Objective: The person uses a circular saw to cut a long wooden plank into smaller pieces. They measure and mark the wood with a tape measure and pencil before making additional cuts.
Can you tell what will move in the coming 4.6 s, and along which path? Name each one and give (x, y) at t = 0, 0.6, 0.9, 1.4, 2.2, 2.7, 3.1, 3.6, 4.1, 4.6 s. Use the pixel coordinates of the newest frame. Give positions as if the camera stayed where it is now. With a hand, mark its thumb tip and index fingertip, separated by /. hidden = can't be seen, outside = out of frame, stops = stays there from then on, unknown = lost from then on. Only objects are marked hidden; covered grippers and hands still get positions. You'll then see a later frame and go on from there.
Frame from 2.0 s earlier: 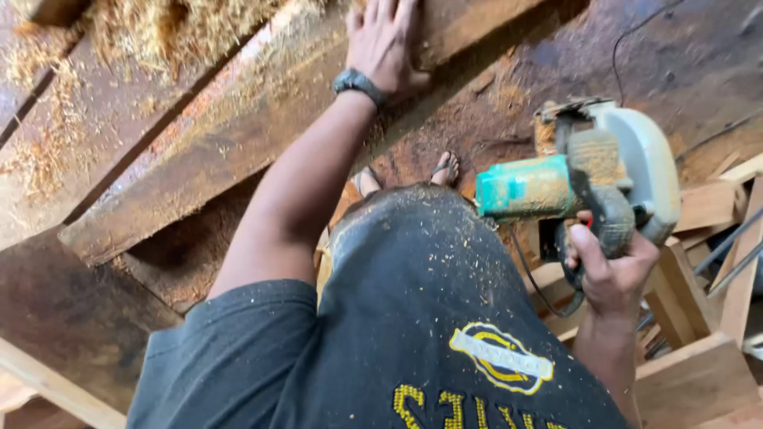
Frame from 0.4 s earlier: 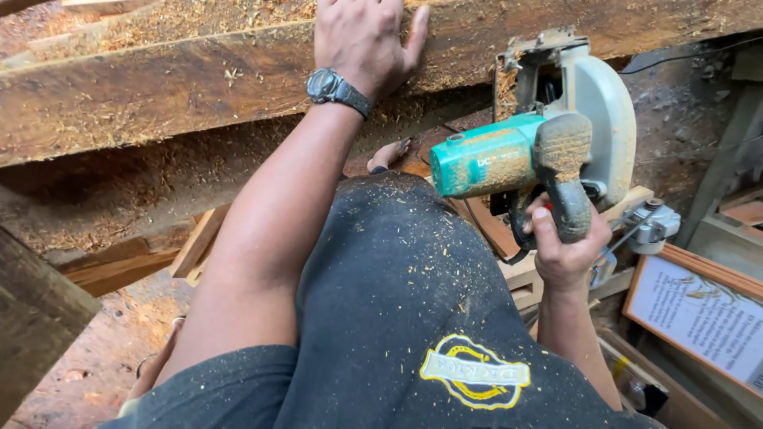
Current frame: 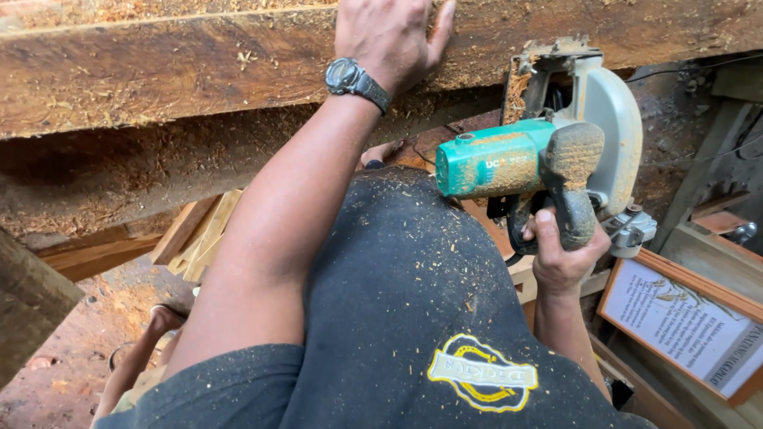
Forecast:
teal and grey circular saw: (554, 155) (558, 147) (557, 146) (558, 140) (560, 130) (562, 124) (563, 118) (564, 113) (566, 106) (568, 100)
long thick wooden plank: (370, 50) (362, 52) (361, 52) (361, 52) (357, 53) (355, 52) (355, 52) (350, 52) (347, 48) (345, 45)
left hand: (452, 3)/(420, 10) (451, 2)/(419, 13) (451, 4)/(419, 14) (451, 4)/(420, 13) (451, 4)/(419, 14) (451, 4)/(421, 13) (452, 3)/(420, 7) outside outside outside
right hand: (544, 210)/(542, 222) (544, 206)/(565, 208) (542, 205)/(576, 205) (543, 199)/(572, 203) (545, 191)/(546, 205) (546, 188)/(554, 197) (547, 183)/(552, 194) (547, 179)/(553, 191) (552, 175)/(583, 180) (552, 170)/(584, 177)

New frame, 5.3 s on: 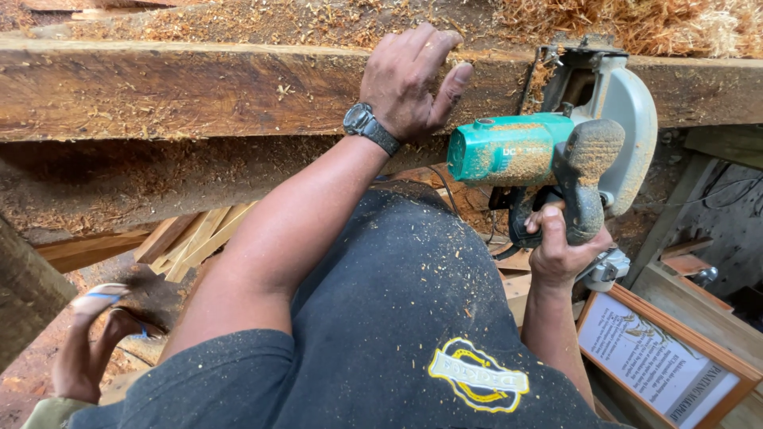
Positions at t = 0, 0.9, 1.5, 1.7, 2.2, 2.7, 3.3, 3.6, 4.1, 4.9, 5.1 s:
teal and grey circular saw: (572, 147) (575, 135) (570, 127) (569, 124) (579, 103) (582, 93) (587, 86) (593, 80) (601, 65) (600, 85) (601, 92)
long thick wooden plank: (381, 91) (379, 87) (372, 81) (370, 80) (372, 73) (371, 72) (367, 69) (367, 72) (371, 81) (431, 95) (431, 92)
left hand: (467, 68)/(457, 45) (464, 69)/(457, 38) (462, 98)/(453, 36) (459, 101)/(450, 36) (459, 101)/(449, 33) (461, 98)/(450, 30) (461, 95)/(448, 23) (465, 95)/(451, 22) (465, 95)/(452, 21) (439, 153)/(433, 40) (400, 143)/(425, 40)
right hand: (550, 209)/(555, 219) (555, 201)/(581, 206) (547, 190)/(545, 206) (546, 189)/(542, 200) (553, 175)/(546, 190) (556, 168)/(553, 179) (560, 163)/(557, 174) (565, 154)/(563, 164) (572, 139)/(581, 123) (573, 139)/(576, 128) (571, 142)/(573, 132)

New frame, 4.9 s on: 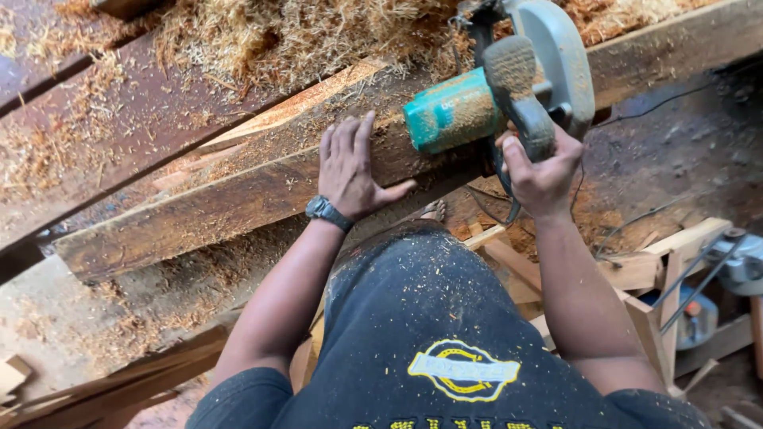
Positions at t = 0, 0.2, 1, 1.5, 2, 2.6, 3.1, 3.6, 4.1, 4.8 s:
teal and grey circular saw: (507, 93) (508, 97) (511, 105) (517, 137) (539, 234) (585, 294) (584, 284) (573, 280) (578, 271) (566, 229)
long thick wooden plank: (387, 149) (396, 147) (386, 146) (392, 149) (390, 146) (451, 126) (464, 119) (450, 125) (423, 108) (373, 134)
left hand: (414, 188)/(372, 114) (389, 192)/(373, 115) (392, 192)/(374, 114) (392, 190)/(373, 113) (397, 187)/(378, 112) (484, 151)/(500, 71) (497, 138)/(497, 67) (468, 153)/(474, 103) (427, 162)/(433, 65) (375, 174)/(350, 108)
right hand: (510, 139)/(507, 130) (507, 142)/(505, 133) (512, 137)/(502, 137) (520, 175)/(511, 172) (540, 280)/(535, 275) (577, 310)/(569, 320) (580, 304)/(573, 313) (571, 299)/(564, 309) (574, 296)/(569, 300) (569, 275)/(559, 274)

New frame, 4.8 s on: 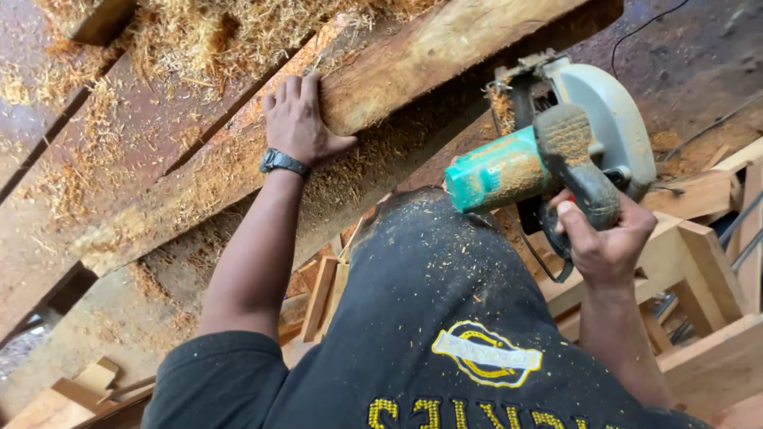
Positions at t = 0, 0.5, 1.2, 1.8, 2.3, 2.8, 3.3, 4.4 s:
teal and grey circular saw: (558, 153) (494, 117) (491, 108) (492, 102) (487, 94) (482, 84) (481, 77) (482, 65)
long thick wooden plank: (346, 98) (337, 107) (326, 107) (325, 108) (326, 106) (329, 107) (324, 110) (318, 113)
right hand: (567, 202)/(558, 204) (507, 169)/(509, 176) (505, 165)/(509, 168) (505, 160)/(508, 164) (501, 152)/(504, 155) (496, 143)/(501, 144) (496, 138)/(500, 140) (499, 127)/(516, 121)

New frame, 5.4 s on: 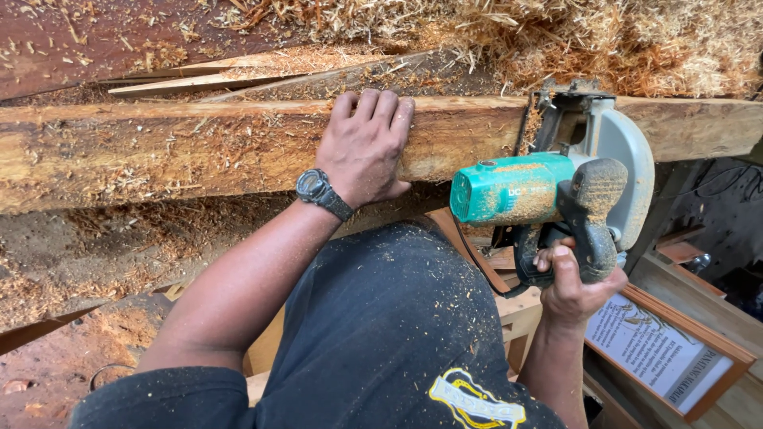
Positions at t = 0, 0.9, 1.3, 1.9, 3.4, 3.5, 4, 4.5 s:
teal and grey circular saw: (570, 182) (572, 177) (574, 175) (575, 173) (578, 166) (579, 166) (579, 166) (573, 193)
right hand: (560, 251)/(602, 251) (565, 242)/(572, 244) (567, 241)/(590, 242) (568, 237)/(591, 242) (570, 237)/(602, 235) (571, 237)/(608, 234) (568, 235)/(572, 243) (561, 251)/(559, 241)

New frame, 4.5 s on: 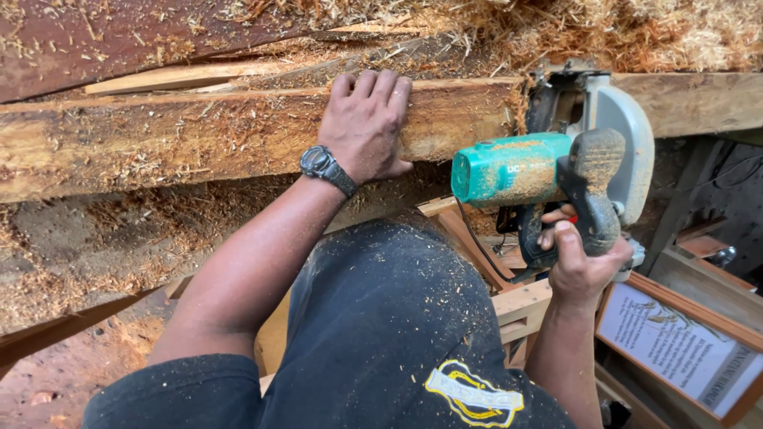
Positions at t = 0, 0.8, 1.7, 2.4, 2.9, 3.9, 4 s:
teal and grey circular saw: (572, 164) (577, 280) (599, 293) (620, 284) (621, 281) (633, 228) (618, 212)
long thick wooden plank: (381, 123) (391, 92) (398, 69) (483, 104) (348, 129) stops
short thick wooden block: hidden hidden hidden hidden hidden (437, 45) (433, 69)
left hand: (410, 167)/(402, 82) (441, 173)/(456, 81) (480, 161)/(513, 82) (626, 156)/(677, 73) unknown
right hand: (563, 224)/(561, 215) (568, 319)/(562, 313) (596, 316)/(589, 315) (617, 304)/(615, 303) (613, 299)/(611, 303) (632, 251)/(626, 265) (632, 239)/(622, 237)

